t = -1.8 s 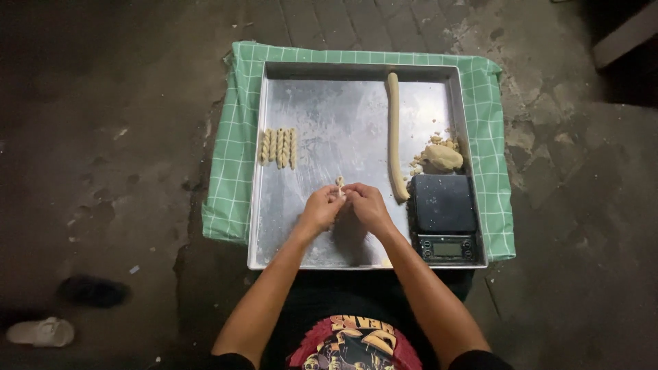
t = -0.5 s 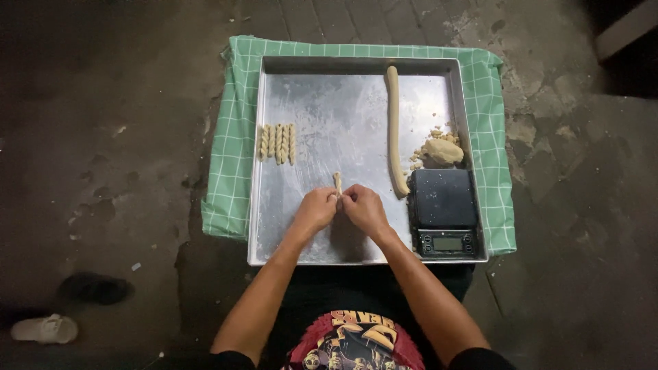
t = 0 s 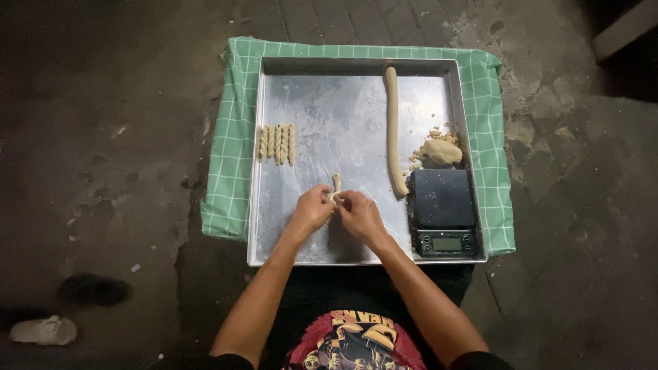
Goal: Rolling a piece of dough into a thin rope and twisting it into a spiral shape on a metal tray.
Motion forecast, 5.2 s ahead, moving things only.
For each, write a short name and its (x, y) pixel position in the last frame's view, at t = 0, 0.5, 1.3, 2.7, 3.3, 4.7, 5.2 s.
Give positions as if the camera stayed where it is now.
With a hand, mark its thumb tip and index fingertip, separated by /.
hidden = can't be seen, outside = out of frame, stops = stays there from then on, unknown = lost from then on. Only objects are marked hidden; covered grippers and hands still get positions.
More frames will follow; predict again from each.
left hand: (331, 202)/(329, 192) (331, 199)/(329, 197) (341, 201)/(336, 200) (341, 205)/(338, 204) (334, 191)/(334, 189) (331, 179)/(332, 174) (332, 176)/(330, 171)
right hand: (339, 204)/(339, 195) (337, 207)/(340, 198) (348, 208)/(346, 195) (350, 208)/(350, 203) (345, 210)/(346, 206) (361, 197)/(362, 196) (360, 205)/(362, 204)

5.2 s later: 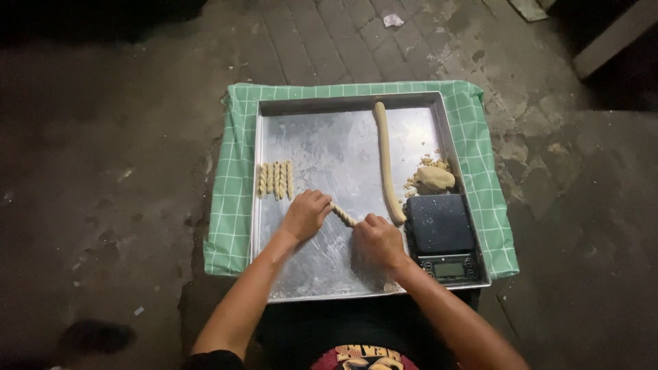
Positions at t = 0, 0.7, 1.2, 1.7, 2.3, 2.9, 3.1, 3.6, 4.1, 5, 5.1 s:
twisted dough rope: (343, 216) (343, 214) (338, 222) (336, 224) (297, 178) (295, 176) (296, 175) (297, 180) stops
small piece of dough: hidden hidden hidden hidden hidden hidden hidden hidden (397, 202) (422, 210) (408, 208)
left hand: (330, 207)/(328, 202) (327, 210)/(324, 196) (349, 239)/(336, 241) (337, 243)/(329, 246) (299, 193)/(298, 199) (299, 193)/(295, 198) (300, 191)/(297, 197) (385, 214)/(403, 200) (390, 208)/(394, 198) (395, 211)/(397, 201) (395, 214)/(397, 198)
right hand: (359, 234)/(362, 233) (361, 225)/(362, 220) (354, 216)/(356, 211) (331, 210)/(332, 208) (301, 164)/(300, 161) (300, 160)/(300, 156) (351, 175)/(352, 168) (424, 228)/(428, 218) (396, 212)/(399, 199) (419, 210)/(421, 205) (410, 211)/(409, 205)

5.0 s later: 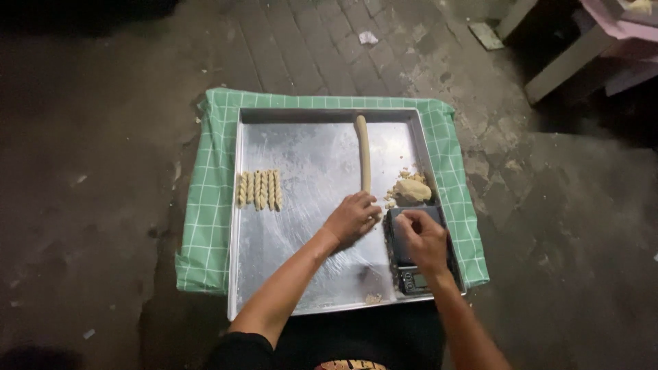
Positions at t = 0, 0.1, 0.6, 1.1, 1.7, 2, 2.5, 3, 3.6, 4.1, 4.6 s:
small piece of dough: (403, 219) (390, 217) (339, 219) stops
left hand: (377, 220)/(378, 210) (376, 223)/(379, 208) (338, 217)/(344, 218) (340, 222)/(340, 222) (334, 218)/(340, 224) (336, 223)/(334, 217) (332, 217)/(338, 221) (336, 222)/(336, 211) (334, 216)/(339, 224) (341, 228)/(344, 222) (338, 221)/(343, 223)
right hand: (401, 219)/(401, 215) (392, 220)/(391, 214) (340, 226)/(338, 215) (342, 224)/(343, 221) (340, 228)/(342, 223) (338, 232)/(337, 223) (344, 227)/(341, 219) (341, 232)/(340, 225) (345, 228)/(342, 221) (339, 233)/(338, 224) (341, 231)/(342, 220)

